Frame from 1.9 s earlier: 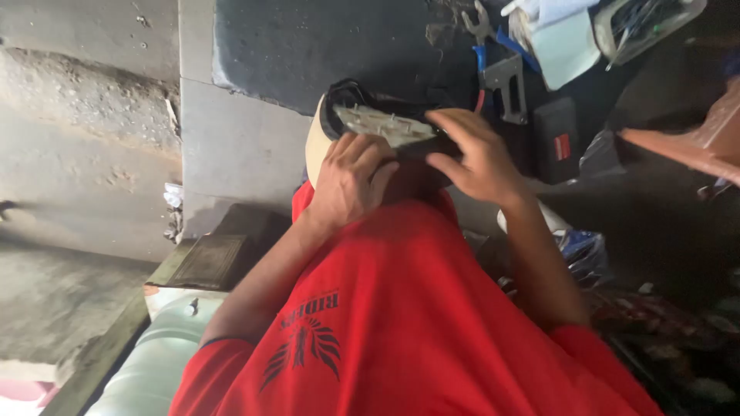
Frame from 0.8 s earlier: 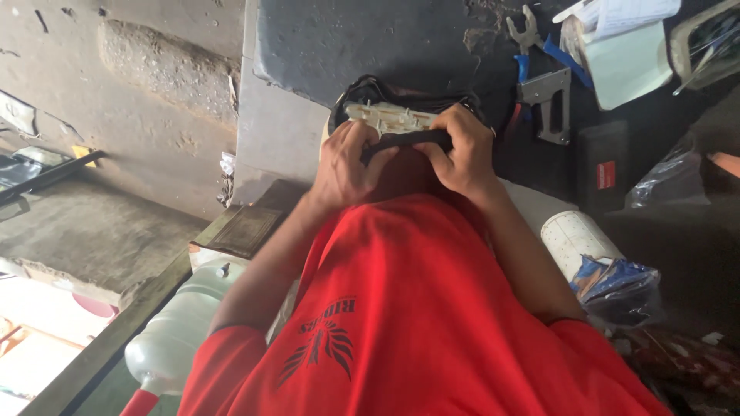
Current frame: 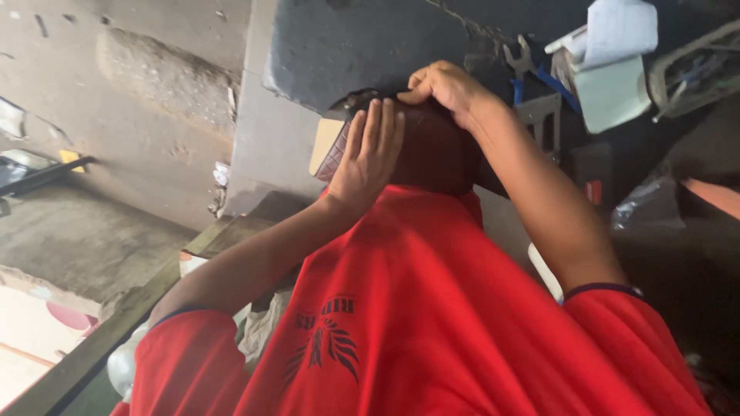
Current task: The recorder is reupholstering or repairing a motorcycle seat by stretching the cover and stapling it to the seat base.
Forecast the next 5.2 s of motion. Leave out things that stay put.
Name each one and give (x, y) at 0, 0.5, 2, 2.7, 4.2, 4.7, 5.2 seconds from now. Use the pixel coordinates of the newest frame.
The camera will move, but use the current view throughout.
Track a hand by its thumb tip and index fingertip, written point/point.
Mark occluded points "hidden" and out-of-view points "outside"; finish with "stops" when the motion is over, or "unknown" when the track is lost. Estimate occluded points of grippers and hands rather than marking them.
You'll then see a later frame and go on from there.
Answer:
brown and cream motorcycle seat: (405, 141) (401, 148) (375, 111) (399, 117) (368, 102) (390, 129) (347, 151)
metal staple gun with red handle: (538, 125) (538, 125) (535, 124) (436, 187) (534, 129) stops
left hand: (386, 159)/(396, 114) (385, 169)/(395, 111) (385, 181)/(385, 173) (393, 180)/(394, 173) (385, 169)/(378, 157) (333, 153)/(344, 136) (324, 150)/(318, 108)
right hand: (400, 97)/(418, 101) (411, 97)/(421, 94) (478, 137)/(536, 121) (424, 207)/(435, 198) (505, 151)/(541, 131) (473, 88)/(454, 74) (373, 141)/(384, 106)

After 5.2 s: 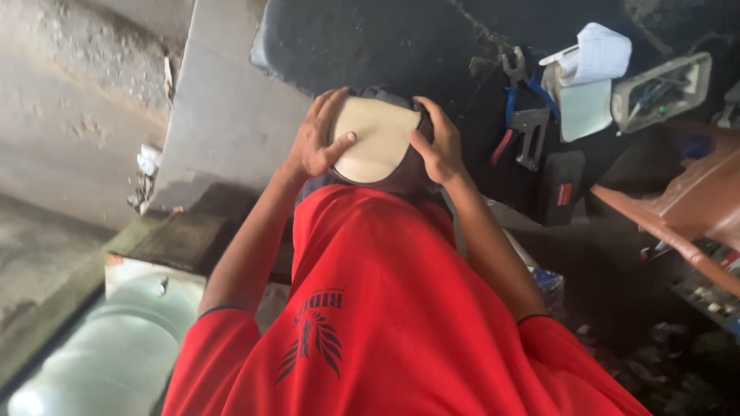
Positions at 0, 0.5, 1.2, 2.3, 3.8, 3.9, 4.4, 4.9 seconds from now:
brown and cream motorcycle seat: (376, 141) (396, 144) (398, 135) (389, 123) (406, 87) (406, 83) (408, 78) (415, 71)
metal staple gun with red handle: (526, 135) (526, 135) (526, 135) (526, 135) (531, 131) (533, 133) (431, 145) (435, 153)
left hand: (353, 138)/(341, 90) (414, 113)/(394, 98) (409, 175)/(394, 102) (419, 163)/(413, 123) (398, 143)/(399, 137) (398, 140)/(399, 139) (409, 145)/(410, 142) (407, 155)/(424, 132)
right hand: (414, 133)/(420, 98) (409, 85)/(429, 111) (398, 98)/(423, 114) (445, 113)/(434, 117) (498, 143)/(537, 136) (514, 145)/(545, 133) (430, 160)/(434, 159) (421, 172)/(429, 167)

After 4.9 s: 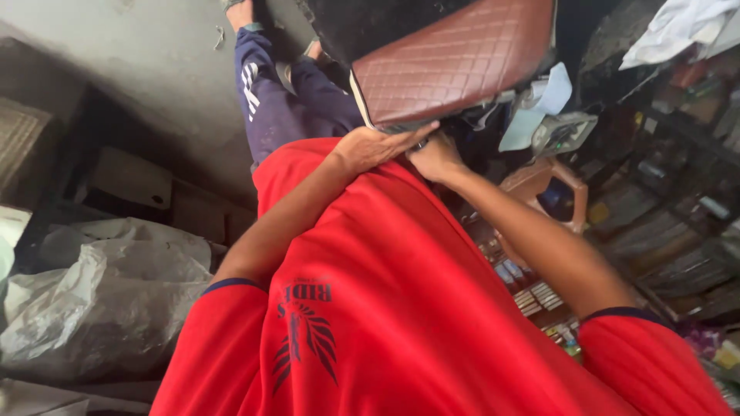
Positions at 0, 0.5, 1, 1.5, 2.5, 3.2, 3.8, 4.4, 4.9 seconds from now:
brown and cream motorcycle seat: (445, 58) (444, 71) (439, 65) (435, 57) (442, 68) (454, 63) (465, 127) (474, 112) (476, 111)
metal staple gun with red handle: (421, 142) (439, 177) (449, 161) (461, 153) (429, 132) (444, 122) (456, 114) stops
left hand: (401, 140)/(433, 127) (397, 126)/(419, 95) (435, 133)/(432, 112) (427, 116)/(427, 100) (429, 91)/(446, 69) outside/(396, 16) (455, 197)/(506, 162) (439, 194)/(490, 165) (470, 167)/(496, 143)
right hand: (403, 157)/(409, 152) (429, 202)/(427, 192) (441, 192)/(446, 176) (456, 170)/(458, 166) (427, 159)/(427, 159) (504, 102)/(503, 86) (490, 173)/(469, 168) (489, 131)/(464, 145) (469, 119)/(458, 133)

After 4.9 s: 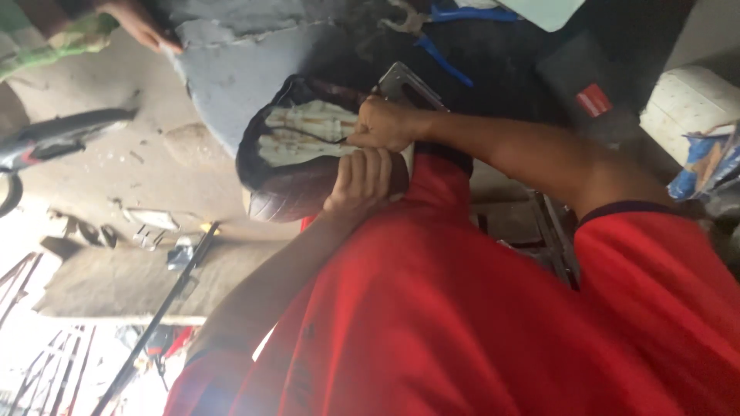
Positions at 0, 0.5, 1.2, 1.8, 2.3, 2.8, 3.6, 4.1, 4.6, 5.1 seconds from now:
brown and cream motorcycle seat: (321, 148) (315, 131) (326, 123) (291, 172) (319, 153) (338, 145) (242, 198) (289, 180) (329, 164) (314, 159)
metal staple gun with red handle: (407, 88) (407, 88) (407, 88) (407, 88) (406, 74) (398, 193) (387, 197) (394, 199) (429, 212) (447, 83)
left hand: (391, 171)/(373, 142) (412, 165)/(372, 108) (386, 152)/(373, 140) (350, 199)/(349, 188) (372, 196)/(368, 182) (381, 196)/(382, 190) (257, 202)/(224, 164) unknown
right hand: (350, 138)/(376, 140) (419, 164)/(414, 128) (393, 151)/(388, 134) (341, 206)/(340, 177) (383, 106)/(418, 76) (397, 216)/(406, 204) (369, 211)/(377, 191) (380, 232)/(386, 210) (407, 238)/(421, 221) (417, 114)/(426, 85)

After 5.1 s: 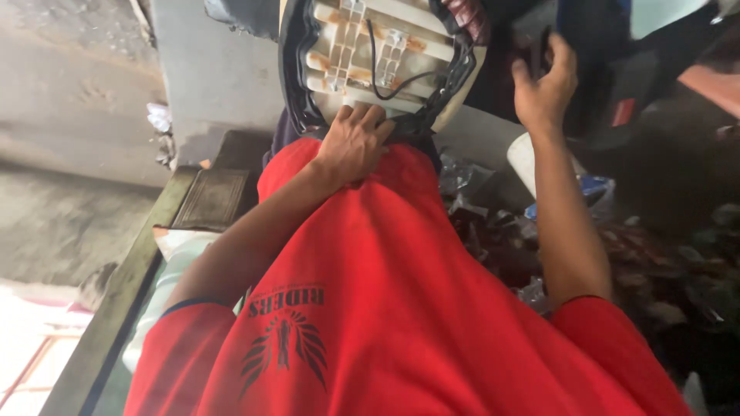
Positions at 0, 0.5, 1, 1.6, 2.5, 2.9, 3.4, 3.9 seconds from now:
brown and cream motorcycle seat: (382, 67) outside outside outside (410, 54) (425, 58) (439, 36) outside
metal staple gun with red handle: (534, 49) (529, 39) (529, 39) (529, 39) (537, 85) (492, 132) (492, 110) (479, 212)
left hand: (384, 144)/(387, 126) (483, 69)/outside outside outside (432, 136)/(444, 113) (443, 131)/(449, 113) (434, 113)/(437, 100) (458, 92)/(469, 73)
right hand: (520, 65)/(550, 37) (483, 8)/(484, 8) outside outside (541, 110)/(550, 74) (480, 150)/(486, 147) (480, 123)/(497, 125) (481, 226)/(475, 227)

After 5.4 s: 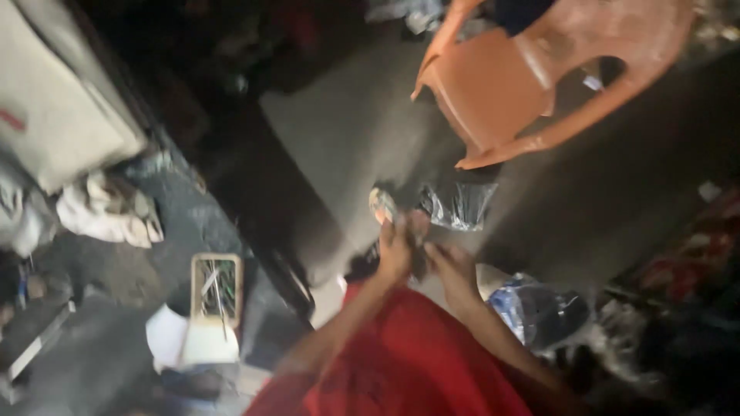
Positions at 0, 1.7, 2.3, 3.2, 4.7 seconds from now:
metal staple gun with red handle: (413, 240) (443, 144) (143, 55) (49, 107) outside
small red staple box: hidden hidden (222, 30) outside outside
left hand: (401, 215)/(408, 210) (456, 153)/(456, 159) (195, 71)/(203, 82) (87, 109)/(67, 128) outside

